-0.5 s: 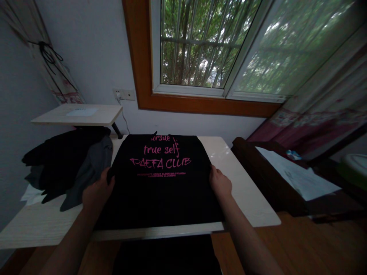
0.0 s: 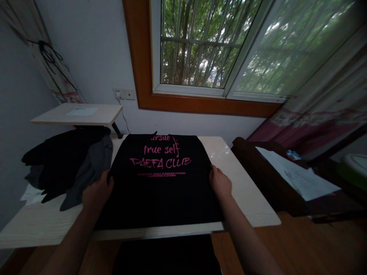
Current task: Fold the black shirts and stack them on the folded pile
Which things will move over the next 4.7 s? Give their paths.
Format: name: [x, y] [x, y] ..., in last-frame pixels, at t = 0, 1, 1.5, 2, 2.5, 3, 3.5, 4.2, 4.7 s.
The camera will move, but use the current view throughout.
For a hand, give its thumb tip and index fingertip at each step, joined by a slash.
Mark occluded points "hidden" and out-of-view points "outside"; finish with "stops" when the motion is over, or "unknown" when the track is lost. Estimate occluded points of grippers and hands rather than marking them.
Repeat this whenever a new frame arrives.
black T-shirt with pink lettering: [161, 176] [161, 181] [162, 182] [162, 185] [162, 184] [163, 185] [163, 186] stops
left hand: [112, 178]/[108, 172] [108, 186]/[106, 178] [104, 204]/[105, 185] unknown
right hand: [211, 171]/[212, 166] [215, 177]/[214, 169] [217, 188]/[215, 176] [224, 195]/[218, 180] [208, 159]/[209, 153] [209, 161]/[211, 157] [212, 168]/[215, 165] [216, 177]/[219, 172] [210, 162]/[211, 157]

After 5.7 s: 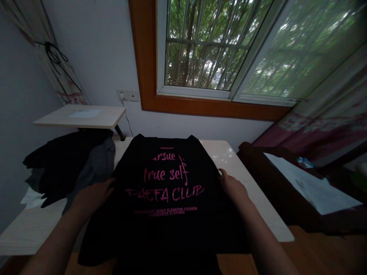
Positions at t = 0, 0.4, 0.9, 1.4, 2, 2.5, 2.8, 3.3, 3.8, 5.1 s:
left hand: [113, 186]/[115, 180] [136, 163]/[136, 155] [140, 165]/[140, 156] [134, 173]/[137, 165] [134, 172]/[137, 166] [134, 172]/[137, 165] [134, 172]/[137, 166] [134, 173]/[137, 165] [134, 172]/[136, 165] [129, 169]/[132, 162]
right hand: [219, 177]/[219, 170] [208, 161]/[210, 155] [204, 160]/[204, 154] [207, 159]/[210, 155] [209, 160]/[211, 155] [207, 159]/[206, 155] [207, 159]/[205, 157] [207, 159]/[205, 157] [207, 159]/[205, 157] [189, 139]/[187, 140]

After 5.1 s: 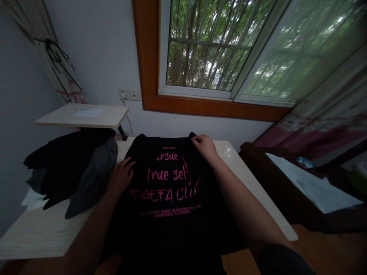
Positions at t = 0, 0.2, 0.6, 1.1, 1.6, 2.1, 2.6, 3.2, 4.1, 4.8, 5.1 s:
black T-shirt with pink lettering: [168, 196] [161, 196] [156, 197] [156, 197] [157, 197] [172, 200] [178, 200] [173, 196] stops
left hand: [132, 169]/[135, 162] [132, 170]/[135, 163] [131, 170]/[133, 165] [130, 169]/[131, 162] [132, 170]/[136, 162] [150, 176]/[154, 170] [159, 172]/[160, 170] [158, 171]/[161, 170] [150, 167]/[152, 168] [154, 168]/[154, 161] [153, 169]/[153, 161]
right hand: [193, 139]/[191, 140] [158, 141]/[157, 139] [158, 158]/[156, 155] [172, 171]/[174, 164] [173, 176]/[173, 166] [195, 182]/[193, 176] [202, 171]/[198, 169] [167, 147]/[159, 143] [160, 146]/[155, 141] [162, 148]/[160, 142] [178, 144]/[179, 140]

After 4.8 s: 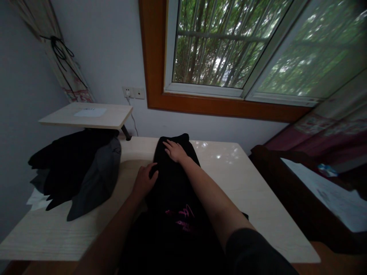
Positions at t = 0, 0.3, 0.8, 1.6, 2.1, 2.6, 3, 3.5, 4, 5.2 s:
black T-shirt with pink lettering: [176, 201] [176, 201] [176, 201] [179, 203] [178, 204] [174, 199] [174, 199] [172, 191] [172, 189] [172, 182]
left hand: [157, 172]/[157, 164] [157, 172]/[157, 164] [157, 172]/[157, 164] [155, 171]/[155, 163] [154, 166]/[151, 156] [152, 150]/[151, 145] [154, 153]/[157, 150] [153, 145]/[156, 144] [154, 147]/[156, 144] [150, 171]/[145, 155]
right hand: [166, 150]/[164, 143] [183, 146]/[185, 141] [184, 146]/[185, 142] [198, 166]/[195, 161] [199, 168]/[195, 169] [193, 155]/[189, 153] [196, 167]/[191, 167] [194, 155]/[189, 156] [195, 163]/[192, 164] [209, 175]/[210, 175]

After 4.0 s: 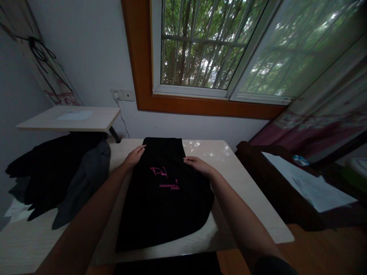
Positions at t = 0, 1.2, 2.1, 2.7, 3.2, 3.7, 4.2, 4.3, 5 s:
black T-shirt with pink lettering: [163, 188] [162, 181] [159, 188] [153, 186] [153, 186] [155, 186] stops
left hand: [144, 148]/[146, 145] [140, 172]/[135, 157] [121, 212]/[129, 201] [137, 197]/[135, 173] [133, 196]/[138, 185] [129, 204]/[135, 192] [127, 215]/[135, 200] [127, 217]/[135, 205] [119, 234]/[119, 232]
right hand: [183, 161]/[181, 162] [197, 172]/[198, 171] [197, 170]/[193, 166] [166, 196]/[161, 191] [174, 185]/[173, 175] [179, 190]/[179, 183] [188, 228]/[181, 208] [191, 230]/[183, 212] [181, 216]/[183, 204]

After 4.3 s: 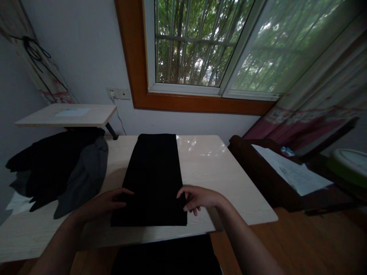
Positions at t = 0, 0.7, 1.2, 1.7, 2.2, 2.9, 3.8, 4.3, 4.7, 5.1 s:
left hand: [126, 204]/[133, 194] [119, 218]/[118, 218] [123, 196]/[126, 190] [126, 198]/[126, 181] [125, 206]/[128, 203] [136, 160]/[133, 152] [145, 160]/[149, 154] [146, 161]/[146, 153] [129, 168]/[131, 160] [125, 174]/[132, 165]
right hand: [185, 212]/[178, 199] [176, 202]/[178, 193] [180, 209]/[178, 190] [180, 192]/[176, 183] [185, 196]/[178, 191] [177, 176]/[177, 168] [171, 168]/[171, 162] [158, 165]/[161, 155] [179, 166]/[177, 157] [185, 169]/[179, 161]

